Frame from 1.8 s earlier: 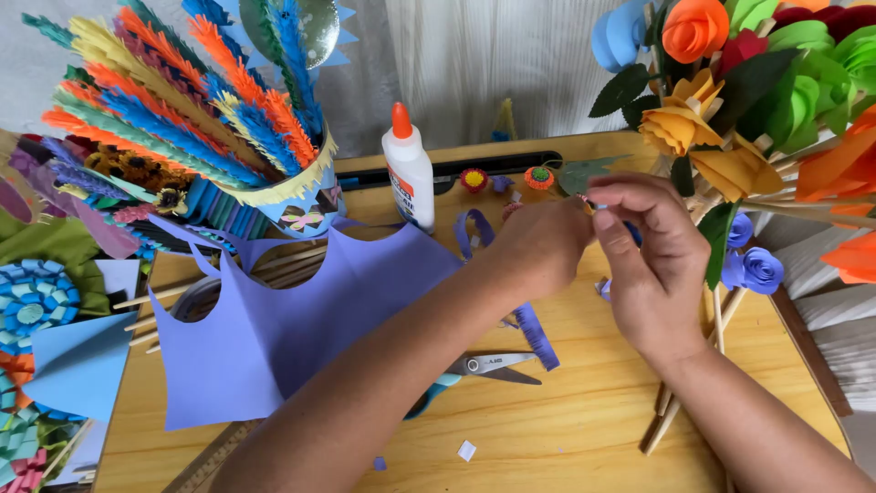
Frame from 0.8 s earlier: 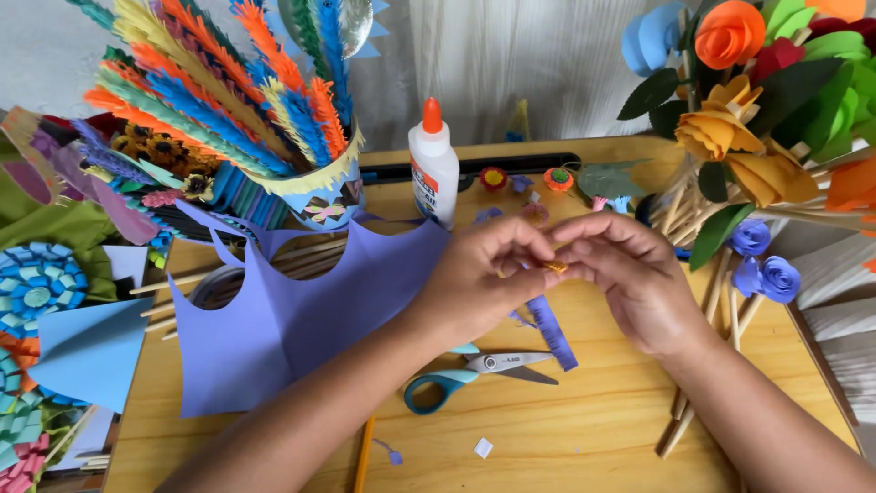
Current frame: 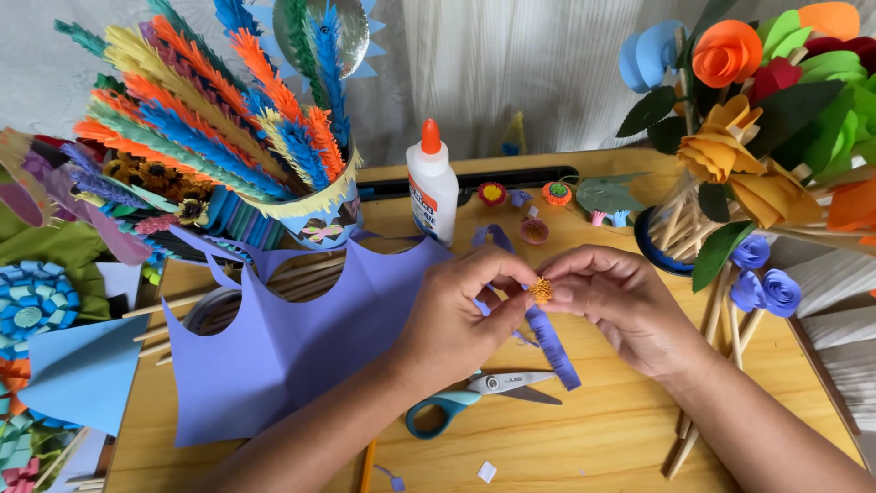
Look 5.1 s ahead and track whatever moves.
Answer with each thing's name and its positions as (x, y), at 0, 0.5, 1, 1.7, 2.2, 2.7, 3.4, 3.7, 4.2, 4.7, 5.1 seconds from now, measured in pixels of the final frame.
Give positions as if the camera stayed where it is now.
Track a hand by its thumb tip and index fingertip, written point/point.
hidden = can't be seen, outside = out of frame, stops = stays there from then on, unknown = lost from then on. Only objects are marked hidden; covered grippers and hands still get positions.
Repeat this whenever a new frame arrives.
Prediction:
small orange fringed paper roll: (541, 290) (542, 288) (572, 252) (561, 258) (557, 254) (552, 248) (554, 250) (549, 255) (542, 261) (538, 265) (537, 268)
white glue bottle with orange cap: (433, 190) (433, 190) (433, 190) (433, 190) (433, 190) (423, 167) (462, 159) (464, 156) (476, 162) stops
purple fringed paper strip: (541, 329) (541, 329) (510, 264) (476, 280) (480, 315) stops
left hand: (529, 297)/(537, 281) (526, 294)/(534, 275) (554, 353)/(553, 348) (521, 275)/(504, 282) (490, 250)/(490, 247) (435, 205)/(441, 196) (483, 170)/(469, 145) (510, 189)/(482, 154) (526, 201)/(504, 178) (524, 201)/(501, 176) (521, 202)/(498, 181)
right hand: (554, 295)/(546, 280) (550, 295)/(547, 270) (586, 252)/(565, 233) (577, 251)/(556, 240) (576, 261)/(546, 236) (567, 253)/(540, 227) (565, 254)/(544, 235) (564, 261)/(545, 235) (557, 270)/(542, 244) (554, 275)/(538, 248) (554, 277)/(537, 250)

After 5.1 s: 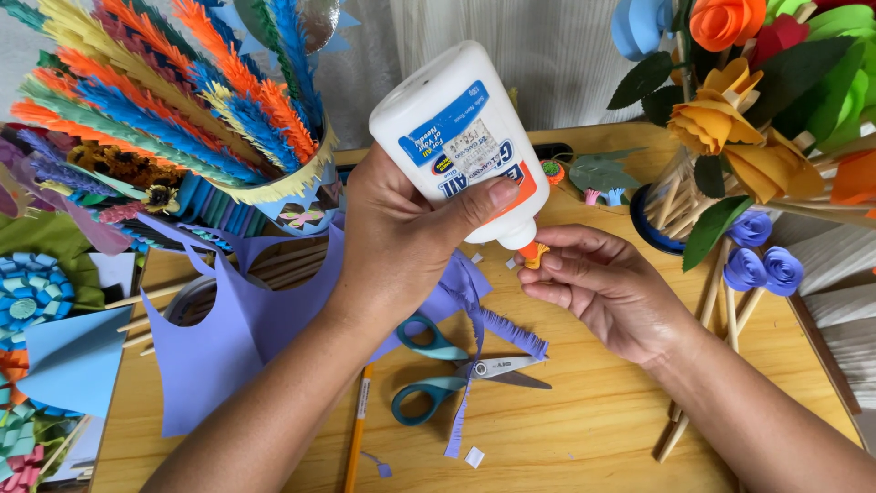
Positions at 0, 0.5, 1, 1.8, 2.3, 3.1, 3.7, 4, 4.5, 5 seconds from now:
small orange fringed paper roll: (537, 256) (536, 257) (535, 260) (533, 263) (545, 247) (562, 222) (558, 229) (558, 232) (563, 231) (560, 237)
white glue bottle with orange cap: (460, 147) (463, 149) (466, 149) (467, 150) (492, 204) (483, 144) (480, 179) stops
purple fringed paper strip: (475, 307) (475, 307) (475, 307) (475, 307) (475, 307) (475, 307) (460, 428) (509, 343) (502, 340) (490, 337)
left hand: (514, 188)/(489, 165) (519, 190)/(504, 176) (528, 194)/(510, 181) (527, 196)/(509, 173) (512, 190)/(528, 204) (485, 187)/(498, 181) (513, 337)/(519, 345) (492, 311)/(503, 319) (485, 326)/(466, 324) (482, 332)/(479, 302)
right hand: (555, 266)/(536, 237) (553, 265)/(536, 238) (552, 267)/(537, 238) (552, 270)/(536, 240) (569, 239)/(559, 207) (579, 223)/(563, 205) (577, 230)/(559, 211) (577, 232)/(557, 214) (582, 230)/(562, 213) (578, 236)/(556, 222)

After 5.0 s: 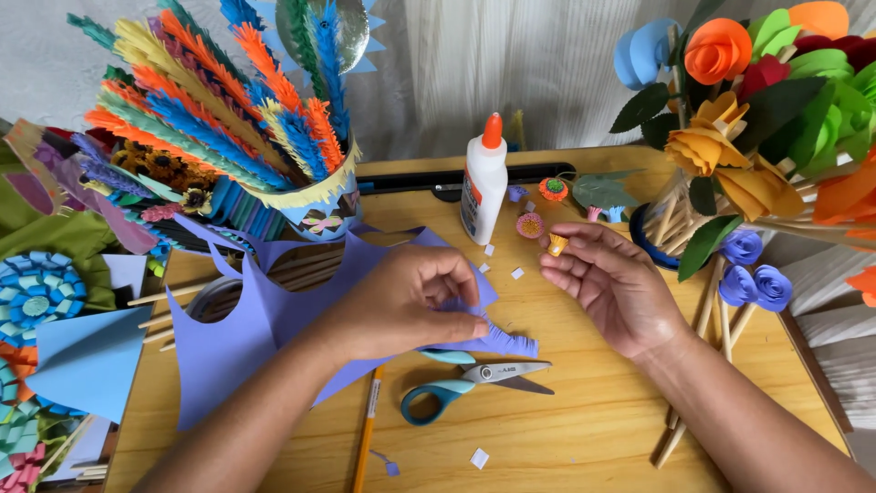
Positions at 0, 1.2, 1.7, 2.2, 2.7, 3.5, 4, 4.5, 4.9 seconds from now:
small orange fringed paper roll: (557, 245) (552, 250) (559, 246) (561, 244) (559, 244) (496, 277) (496, 277) (517, 288) (522, 289)
purple fringed paper strip: (490, 333) (476, 326) (497, 329) (486, 351) (530, 331) (509, 354) (411, 353) (422, 362) (422, 363)
left hand: (483, 330)/(480, 303) (435, 332)/(444, 331) (484, 343)/(499, 327) (458, 322)/(479, 304) (525, 324)/(522, 309) (512, 357)/(513, 342) (461, 298)/(463, 287) (482, 307)/(483, 294) (488, 303)/(495, 294)
right hand: (574, 245)/(554, 231) (572, 249)/(552, 234) (581, 242)/(558, 226) (589, 243)/(561, 225) (582, 243)/(558, 223) (562, 256)/(556, 242) (535, 289)/(505, 258) (525, 300)/(514, 283) (522, 307)/(519, 277)

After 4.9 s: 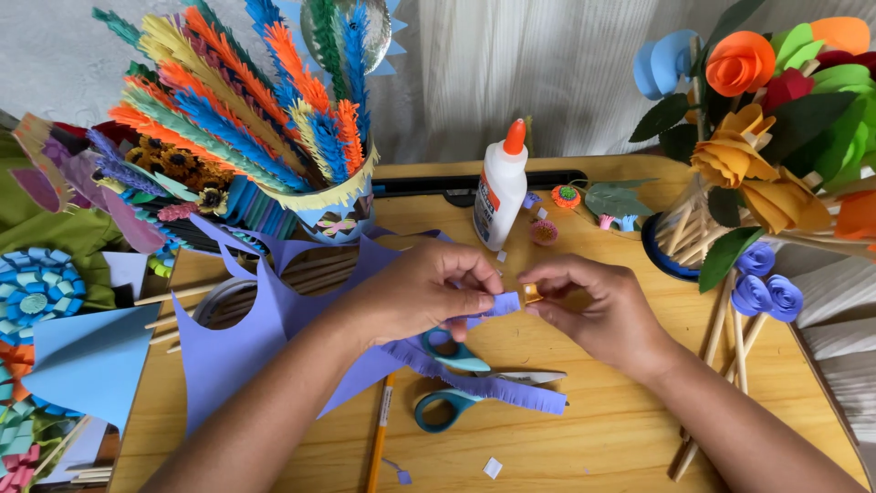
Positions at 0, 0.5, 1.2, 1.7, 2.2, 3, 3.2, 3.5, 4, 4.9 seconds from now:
small orange fringed paper roll: (531, 292) (544, 305) (549, 308) (547, 301) hidden hidden hidden (535, 288) stops
purple fringed paper strip: (427, 364) (432, 376) (441, 380) (443, 379) (463, 382) (464, 382) (464, 382) (465, 382) (470, 384) (485, 384)
left hand: (493, 306)/(500, 297) (523, 314)/(523, 301) (526, 309)/(527, 304) (530, 303)/(522, 313) (531, 301)/(521, 309) (531, 306)/(539, 303) (533, 305)/(538, 303) (530, 300)/(533, 296) (523, 293)/(525, 298) (529, 293)/(529, 287)
right hand: (527, 310)/(525, 280) (539, 320)/(545, 268) (540, 321)/(549, 272) (543, 316)/(549, 285) (539, 319)/(548, 312) (541, 323)/(544, 321) (542, 320)/(540, 316) (545, 319)/(543, 310) (548, 307)/(550, 284) (544, 308)/(549, 290)

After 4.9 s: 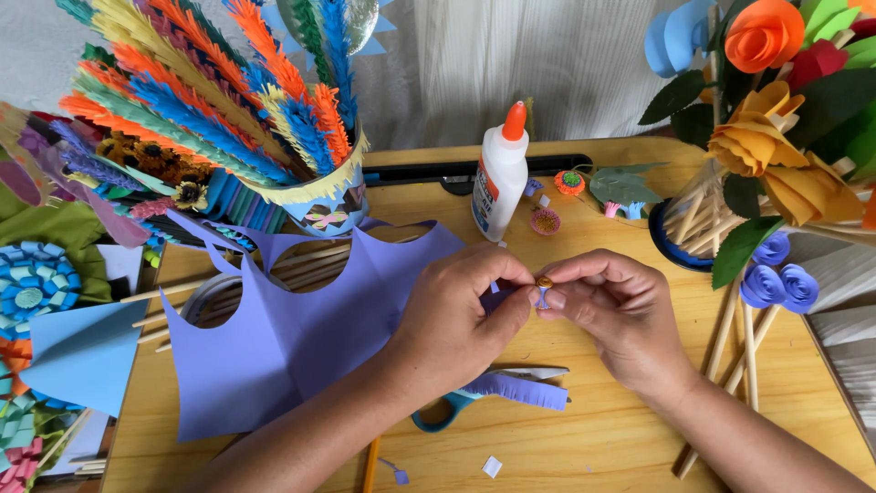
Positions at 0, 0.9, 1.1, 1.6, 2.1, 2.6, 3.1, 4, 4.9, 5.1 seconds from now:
purple fringed paper strip: (486, 382) (484, 385) (485, 385) (483, 387) (484, 383) (484, 385) (485, 384) (491, 380) (504, 385) (505, 385)

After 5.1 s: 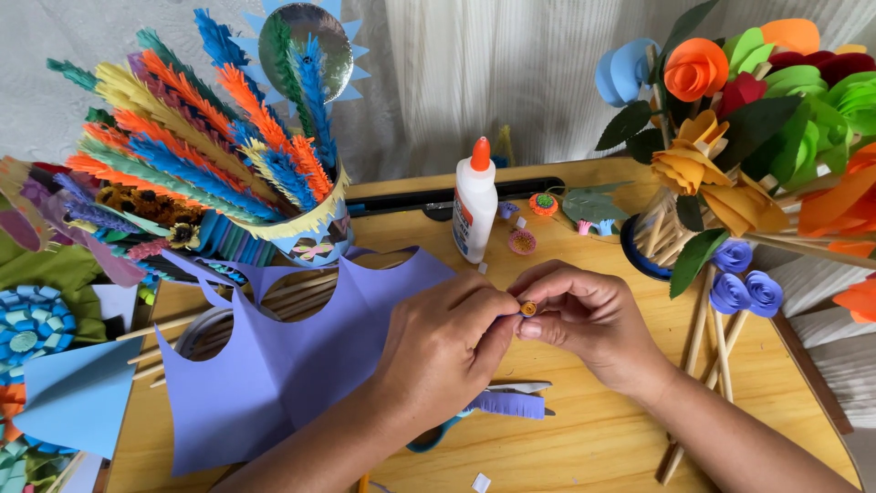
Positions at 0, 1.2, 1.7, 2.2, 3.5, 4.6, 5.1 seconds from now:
purple fringed paper strip: (487, 401) (477, 404) (470, 406) (472, 407) (472, 406) (478, 404) (481, 405)
left hand: (510, 311)/(512, 316) (512, 306)/(504, 307) (512, 304)/(496, 306) (519, 313)/(497, 303) (516, 309)/(497, 308) (508, 311)/(499, 318) (517, 320)/(503, 321)
right hand: (524, 330)/(525, 307) (532, 321)/(519, 302) (534, 316)/(511, 292) (534, 315)/(505, 297) (536, 321)/(514, 295) (536, 307)/(523, 294) (536, 321)/(522, 316)

